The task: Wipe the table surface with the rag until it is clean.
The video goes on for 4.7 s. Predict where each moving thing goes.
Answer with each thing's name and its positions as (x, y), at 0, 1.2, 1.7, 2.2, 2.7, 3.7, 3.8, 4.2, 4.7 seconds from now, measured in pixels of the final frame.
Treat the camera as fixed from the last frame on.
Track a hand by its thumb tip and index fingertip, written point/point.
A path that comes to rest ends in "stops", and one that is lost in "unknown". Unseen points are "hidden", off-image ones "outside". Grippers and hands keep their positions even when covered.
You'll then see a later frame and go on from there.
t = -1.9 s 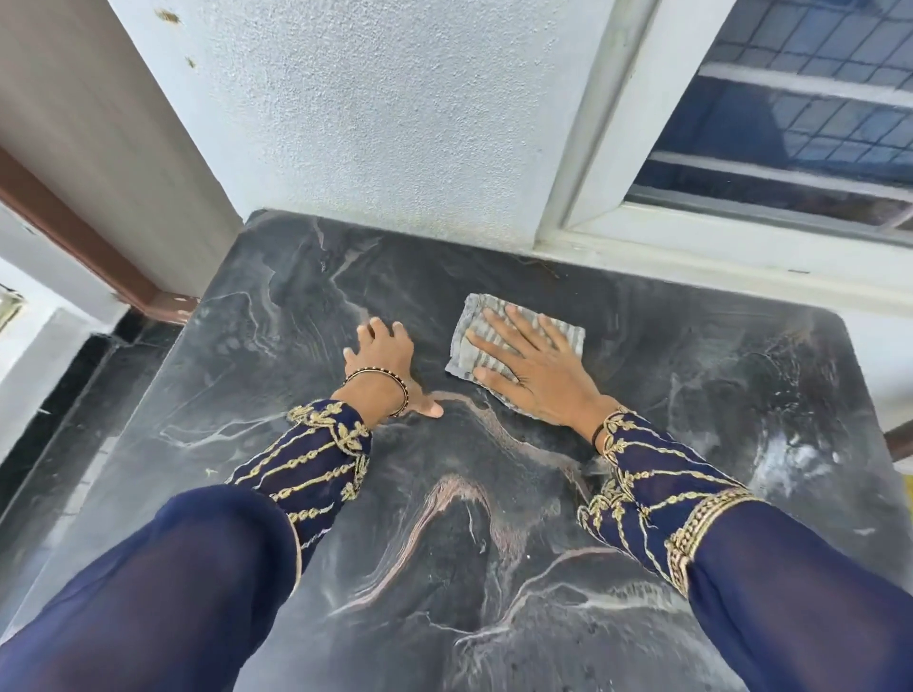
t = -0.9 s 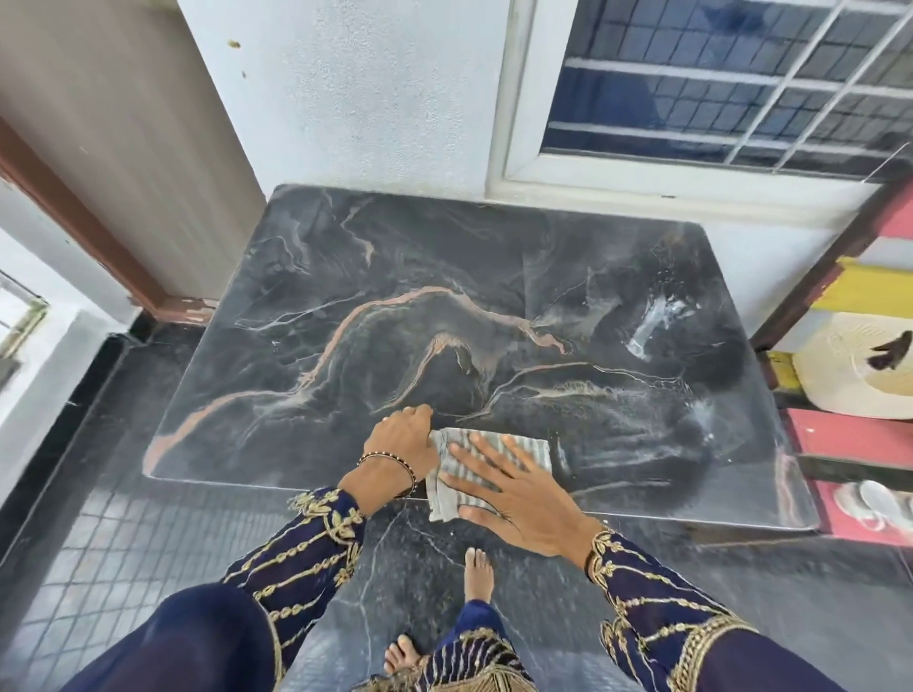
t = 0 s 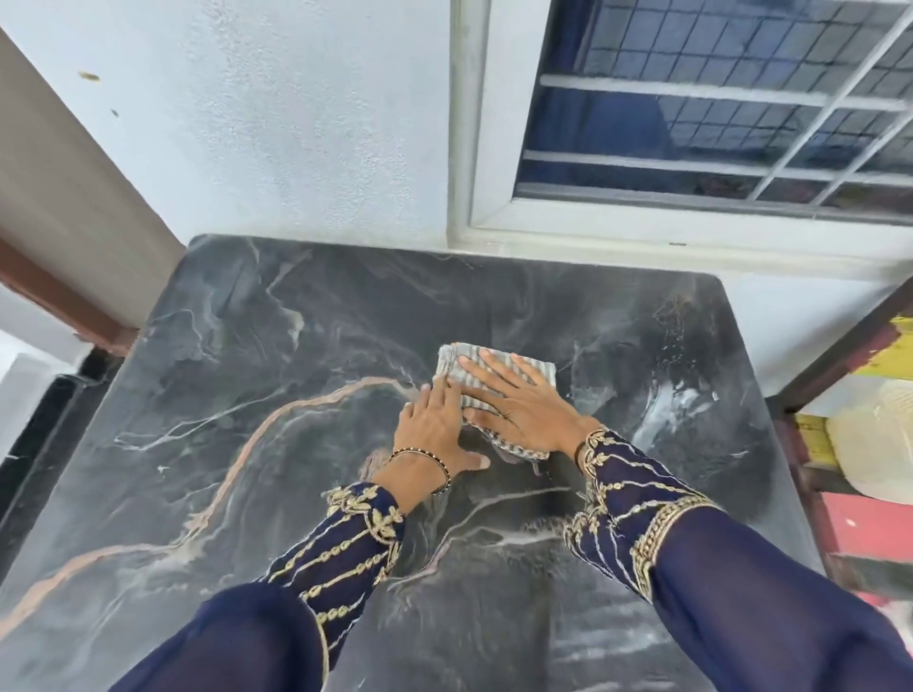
striped grey-white rag: (494, 395) (552, 318) (561, 470) outside (648, 592) (614, 289) (616, 288) (679, 291) (699, 298)
left hand: (486, 459)/(452, 381) (489, 432)/(441, 355) (483, 523)/(462, 492) (512, 681)/(508, 658) (584, 592)/(579, 564) (615, 418)/(549, 329) (615, 417)/(549, 329) (616, 417)/(552, 329) (614, 418)/(558, 335)
right hand: (474, 412)/(456, 375) (524, 328)/(521, 293) (535, 503)/(526, 452) outside/(564, 691) (632, 630)/(600, 575) (600, 297)/(582, 271) (600, 296)/(583, 271) (665, 299)/(650, 271) (683, 307)/(674, 278)

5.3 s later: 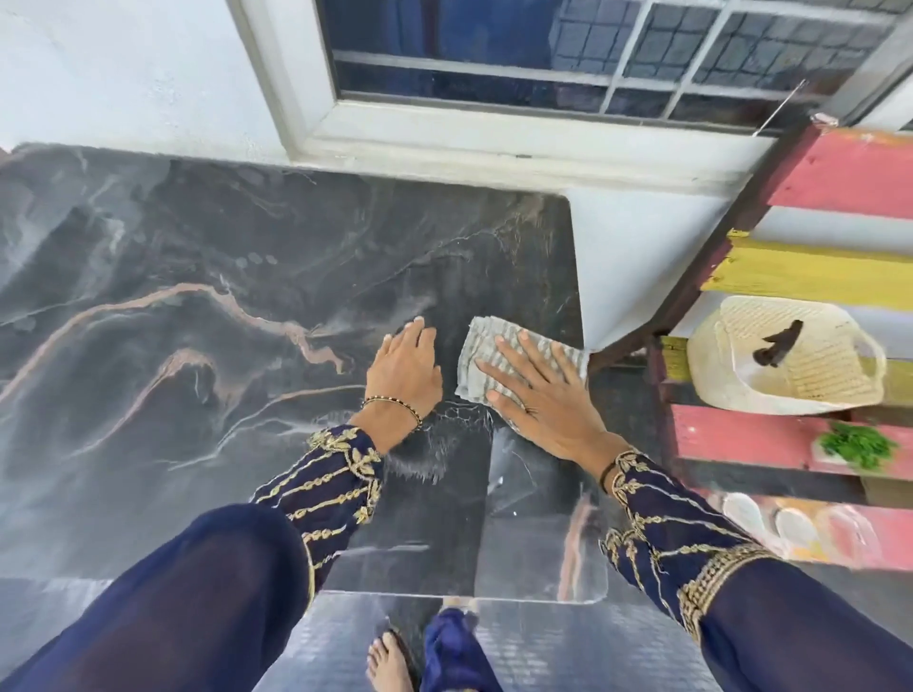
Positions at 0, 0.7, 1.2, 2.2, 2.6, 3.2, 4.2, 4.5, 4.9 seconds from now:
striped grey-white rag: (516, 368) (502, 537) (533, 541) (543, 366) (555, 490) (376, 553) (529, 466) (680, 418) (832, 370)
left hand: (433, 367)/(428, 327) (411, 582)/(429, 529) (457, 538)/(477, 491) (505, 410)/(512, 373) (467, 508)/(476, 462) (248, 627)/(271, 573) (486, 442)/(478, 445) (685, 397)/(664, 382) (755, 382)/(762, 379)
right hand: (499, 397)/(486, 360) (475, 613)/(456, 557) (521, 599)/(497, 549) (554, 393)/(536, 358) (559, 548)/(543, 498) (303, 660)/(291, 600) (560, 448)/(534, 456) (729, 384)/(726, 369) (888, 347)/(900, 347)

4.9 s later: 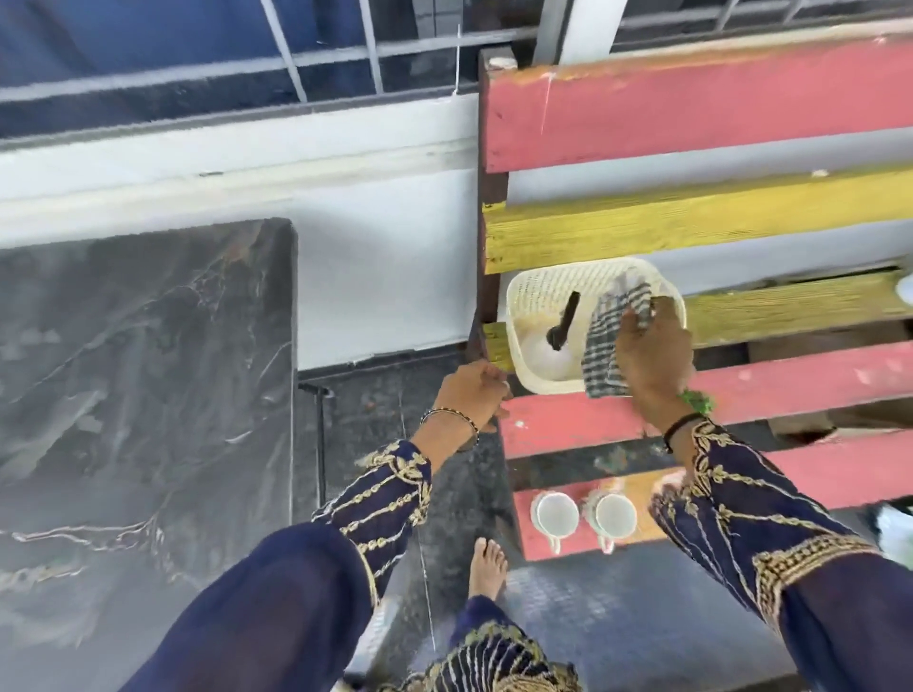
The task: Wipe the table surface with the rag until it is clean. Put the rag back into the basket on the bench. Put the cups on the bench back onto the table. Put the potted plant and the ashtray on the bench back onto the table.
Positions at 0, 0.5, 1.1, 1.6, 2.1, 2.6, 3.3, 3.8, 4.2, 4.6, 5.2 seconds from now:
striped grey-white rag: (616, 337) (592, 340) stops
white cup: (555, 515) (555, 515) (555, 515) (557, 514) (486, 476) outside outside outside stops
white cup: (611, 515) (611, 515) (611, 515) (601, 509) (536, 477) (79, 593) outside outside outside outside outside
left hand: (501, 385)/(508, 379) (528, 409)/(537, 414) (538, 471)/(534, 468) (544, 507)/(546, 490) (463, 475)/(475, 449) outside outside outside outside (308, 460)/(307, 443) (627, 432)/(655, 400)
right hand: (634, 312)/(655, 305) (613, 292)/(630, 293) (622, 399)/(621, 394) (589, 528)/(600, 487) (517, 500)/(528, 452) (20, 655)/(66, 561) outside outside outside (344, 478)/(383, 482) (635, 509)/(675, 461)

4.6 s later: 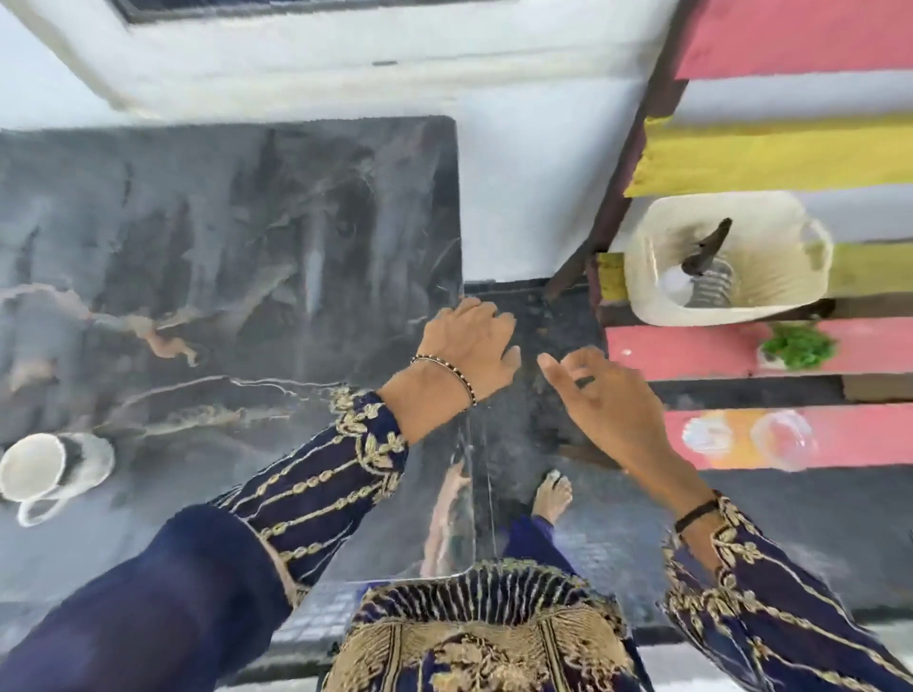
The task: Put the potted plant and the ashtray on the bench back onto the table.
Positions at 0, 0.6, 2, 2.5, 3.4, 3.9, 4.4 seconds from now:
small potted plant: (795, 347) (795, 347) (499, 268) (100, 214) (55, 161) outside outside
clear glass ashtray: (783, 438) (783, 438) (542, 353) (283, 301) (236, 183) (226, 181) (226, 181)
left hand: (517, 337)/(503, 327) (759, 366)/(792, 339) (464, 277)/(476, 231) (18, 233)/(34, 190) outside/(13, 144) outside outside
right hand: (545, 358)/(562, 371) (740, 442)/(785, 404) (507, 395)/(534, 303) (259, 345)/(294, 245) (201, 213)/(242, 136) outside outside

